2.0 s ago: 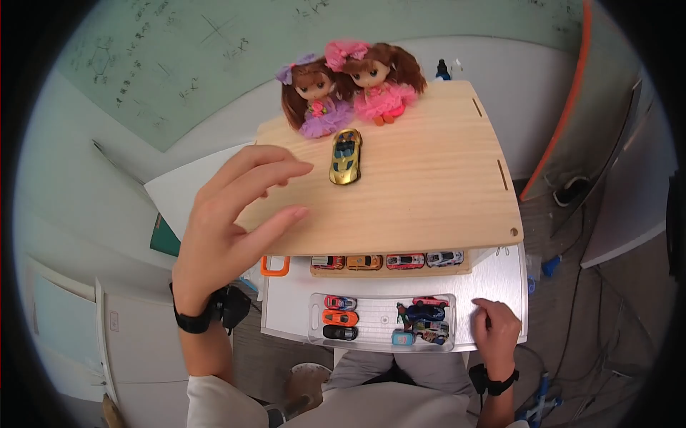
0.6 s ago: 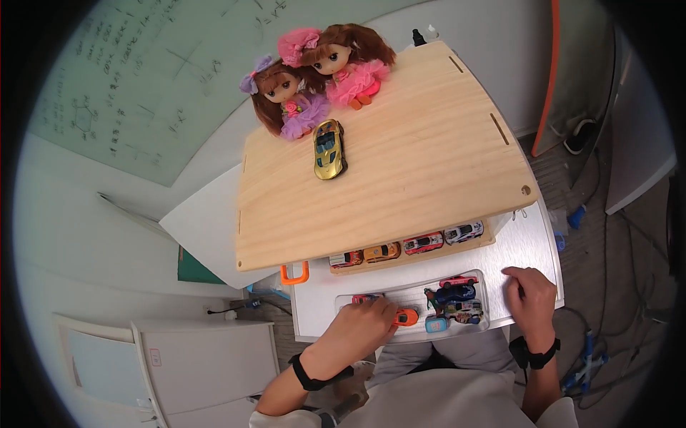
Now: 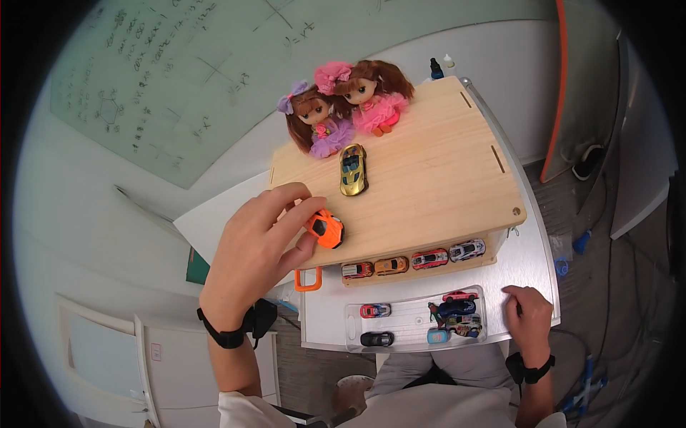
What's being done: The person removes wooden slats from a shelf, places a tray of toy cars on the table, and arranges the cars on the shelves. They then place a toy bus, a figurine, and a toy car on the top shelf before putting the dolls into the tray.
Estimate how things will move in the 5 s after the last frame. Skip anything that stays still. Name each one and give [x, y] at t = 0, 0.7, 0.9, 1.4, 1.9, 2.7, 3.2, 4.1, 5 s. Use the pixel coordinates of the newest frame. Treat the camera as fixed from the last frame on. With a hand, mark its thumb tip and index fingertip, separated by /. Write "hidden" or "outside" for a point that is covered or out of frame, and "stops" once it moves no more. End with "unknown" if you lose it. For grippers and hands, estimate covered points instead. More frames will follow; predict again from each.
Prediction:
orange toy sports car: [325, 228] [319, 202] [320, 188] [321, 185] stops
red and blue toy race car: [375, 310] [375, 310] [375, 310] [375, 310] [375, 310] [375, 310] [392, 315] [434, 345] [421, 351]
left hand: [299, 237]/[318, 205] [326, 231]/[308, 178] [322, 219]/[311, 165] unknown
right hand: [515, 297]/[509, 290] [513, 300]/[506, 291] [513, 301]/[505, 293] [513, 300]/[505, 292] [514, 298]/[506, 291] [514, 295]/[509, 288] [513, 297]/[509, 289] [510, 307]/[507, 296] [431, 360]/[432, 337]

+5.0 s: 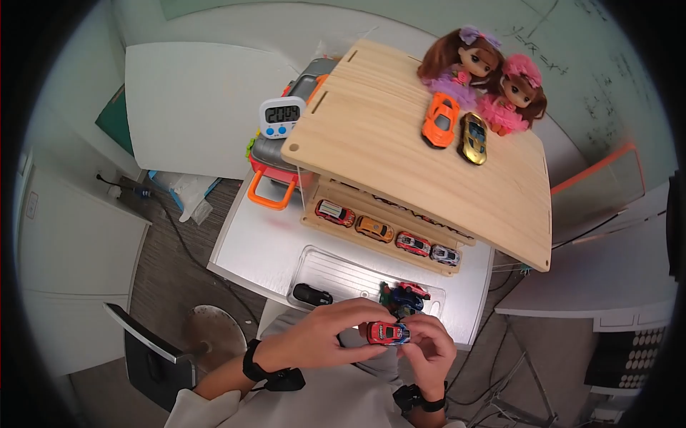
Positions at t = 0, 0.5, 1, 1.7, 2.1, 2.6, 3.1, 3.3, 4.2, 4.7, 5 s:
red and blue toy race car: [387, 334] [394, 308] [428, 343] [521, 179] [502, 161] stops
left hand: [378, 352]/[394, 318] [375, 334]/[394, 318] [350, 339]/[348, 314] [255, 247]/[257, 234] [261, 249]/[263, 235] [264, 250]/[265, 237] [265, 251]/[267, 238] [265, 250]/[268, 240] [268, 251]/[272, 243] [272, 254]/[276, 246] [273, 254]/[276, 246]
right hand: [396, 346]/[406, 323] [376, 344]/[404, 308] [406, 372]/[445, 325] [523, 212]/[542, 166] [515, 184]/[521, 145] [515, 178]/[520, 140] [514, 177]/[516, 143] [513, 178]/[517, 144] [558, 255]/[563, 224] [415, 325]/[424, 313] [413, 323]/[420, 306]

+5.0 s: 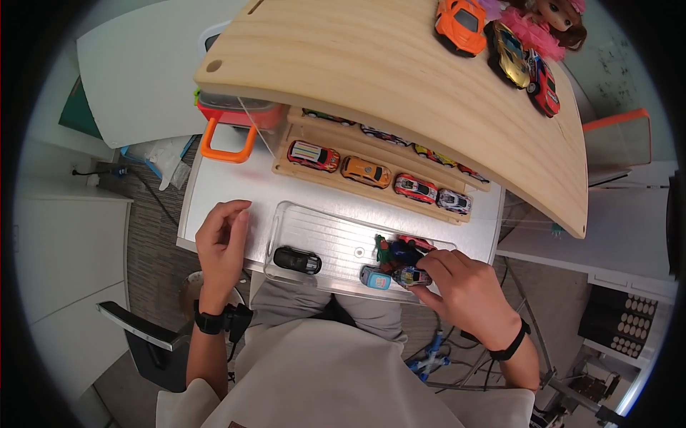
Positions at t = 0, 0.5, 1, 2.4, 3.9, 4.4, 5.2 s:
black toy car: [297, 260] [297, 260] [297, 260] [297, 260] [287, 257] [313, 257] [331, 276]
blue multicolored toy car: [413, 276] [467, 257] [465, 257] [571, 109] [563, 110] stops
left hand: [243, 216]/[247, 206] [243, 215]/[247, 207] [242, 214]/[246, 205] [243, 218]/[248, 212] [248, 221]/[253, 215] [247, 221]/[252, 216] [347, 311]/[373, 282]
right hand: [419, 288]/[427, 268] [469, 270]/[477, 250] [460, 272]/[477, 247] [583, 147]/[588, 88] [301, 272]/[311, 256] [338, 265]/[341, 255] [413, 315]/[413, 273]

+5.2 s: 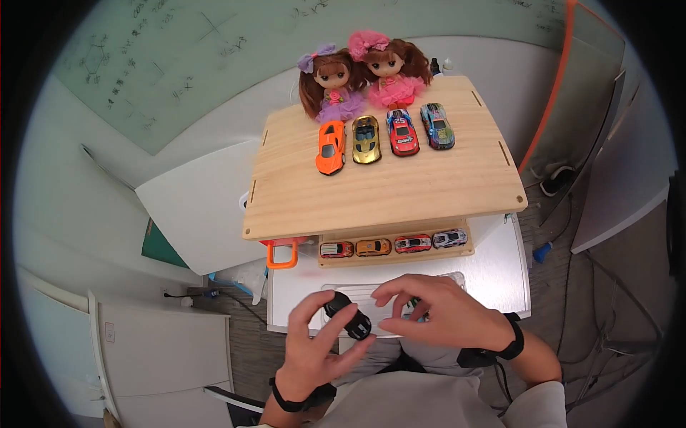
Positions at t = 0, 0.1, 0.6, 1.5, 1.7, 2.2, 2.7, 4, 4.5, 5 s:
black toy car: [347, 316] [316, 296] [295, 160] stops
left hand: [360, 336]/[349, 306] [339, 320]/[317, 282] [292, 189]/[295, 140] [291, 183]/[294, 130] [288, 183]/[288, 126] [301, 316]/[298, 312] [305, 287]/[311, 301] [311, 289]/[316, 299] stops
right hand: [391, 325]/[384, 298] [429, 302]/[422, 279] [494, 278]/[491, 272] [488, 279]/[485, 276] [488, 279]/[485, 277] [487, 280]/[485, 277] [441, 302]/[437, 290] [420, 303]/[423, 294] [440, 307]/[450, 300] [425, 297]/[431, 294]

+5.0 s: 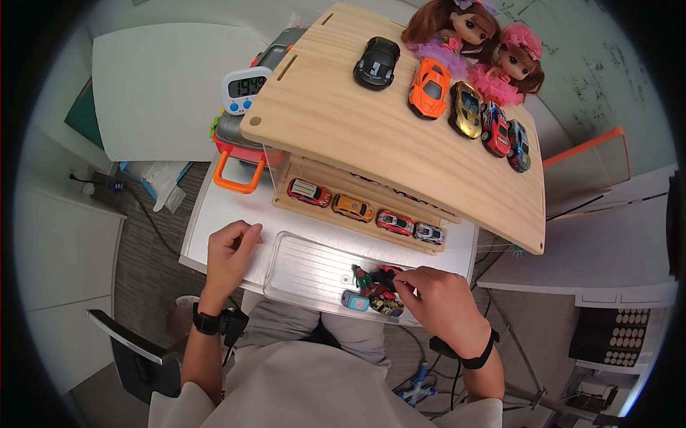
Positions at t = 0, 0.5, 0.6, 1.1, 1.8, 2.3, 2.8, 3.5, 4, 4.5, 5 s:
yellow patterned toy car: [386, 305] [386, 305] [383, 303] [400, 302] [546, 192] [535, 170] stops
red toy car with white stripes: [392, 271] [392, 271] [392, 271] [392, 271] [392, 271] [392, 271] [392, 271] [392, 271] [391, 276] [390, 281] [393, 290]
dark blue toy car with black underside: [386, 279] [388, 280] [388, 280] [388, 280] [388, 280] [388, 280] [388, 280] [388, 280] [386, 282] [381, 293] [381, 293]
left hand: [257, 228]/[257, 243] [259, 228]/[257, 242] [259, 228]/[257, 242] [259, 230]/[257, 243] [255, 227]/[255, 244] [254, 225]/[255, 244] [254, 225]/[254, 244] [256, 227]/[255, 245] [258, 229]/[255, 244] [259, 229]/[257, 244] [277, 285]/[273, 267]
right hand: [400, 287]/[405, 286] [391, 310]/[400, 299] [391, 312]/[398, 298] [405, 316]/[404, 300] [559, 188]/[543, 166] [533, 197]/[544, 142] [559, 194]/[568, 150] [410, 301]/[409, 295] [415, 296]/[412, 284] [408, 295]/[408, 283] [416, 307]/[417, 287]

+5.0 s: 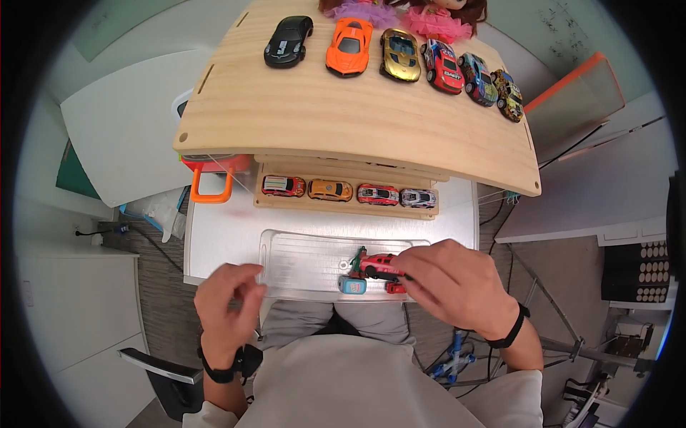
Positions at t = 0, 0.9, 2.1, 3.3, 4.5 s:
red toy car with white stripes: [382, 266] [277, 336] [241, 45] stops
left hand: [265, 283]/[257, 266] [314, 369]/[263, 289] [232, 72]/[244, 7] [151, 131]/[146, 70] [224, 238]/[231, 249]
right hand: [408, 280]/[401, 259] [441, 308]/[437, 300] [446, 249]/[444, 241] [448, 249]/[446, 240] [458, 86]/[441, 23]

